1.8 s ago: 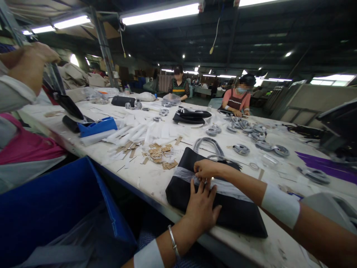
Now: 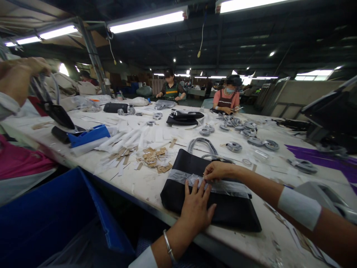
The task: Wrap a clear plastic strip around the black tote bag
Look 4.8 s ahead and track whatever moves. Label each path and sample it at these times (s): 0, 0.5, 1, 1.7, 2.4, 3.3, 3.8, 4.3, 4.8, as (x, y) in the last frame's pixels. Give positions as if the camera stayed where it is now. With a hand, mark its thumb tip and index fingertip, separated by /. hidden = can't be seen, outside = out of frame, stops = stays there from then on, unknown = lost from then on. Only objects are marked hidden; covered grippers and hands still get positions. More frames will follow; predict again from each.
left hand: (218, 205)/(212, 185) (218, 204)/(212, 185) (218, 205)/(212, 185) (218, 205)/(212, 186) (212, 203)/(209, 184) (207, 202)/(206, 185) stops
right hand: (204, 180)/(207, 180) (206, 183)/(209, 182) (209, 181)/(209, 180) (210, 181)/(210, 180) (232, 179)/(232, 179) outside outside outside outside

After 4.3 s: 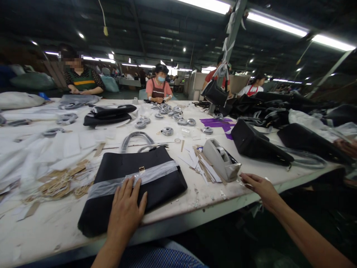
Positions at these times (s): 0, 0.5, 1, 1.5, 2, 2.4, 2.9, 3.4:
clear plastic strip: (137, 179) (136, 180) (137, 179) (127, 180) (130, 179) (132, 180) (136, 180) (137, 180)
piece of clear tape: (241, 181) (242, 187) (160, 179) (121, 185) (122, 181) (123, 181) (125, 184) (125, 185)
left hand: (145, 194)/(141, 180) (144, 194)/(140, 181) (134, 200)/(130, 186) (110, 183)/(117, 175) (117, 183)/(111, 173) (110, 184)/(107, 175) (114, 187)/(114, 178) (114, 191)/(115, 184)
right hand: (241, 175)/(240, 177) (240, 180)/(241, 181) (163, 182)/(164, 181) (125, 188)/(128, 190) (130, 186)/(130, 185) (132, 179)/(136, 182) (133, 182)/(139, 184) (134, 184)/(140, 180)

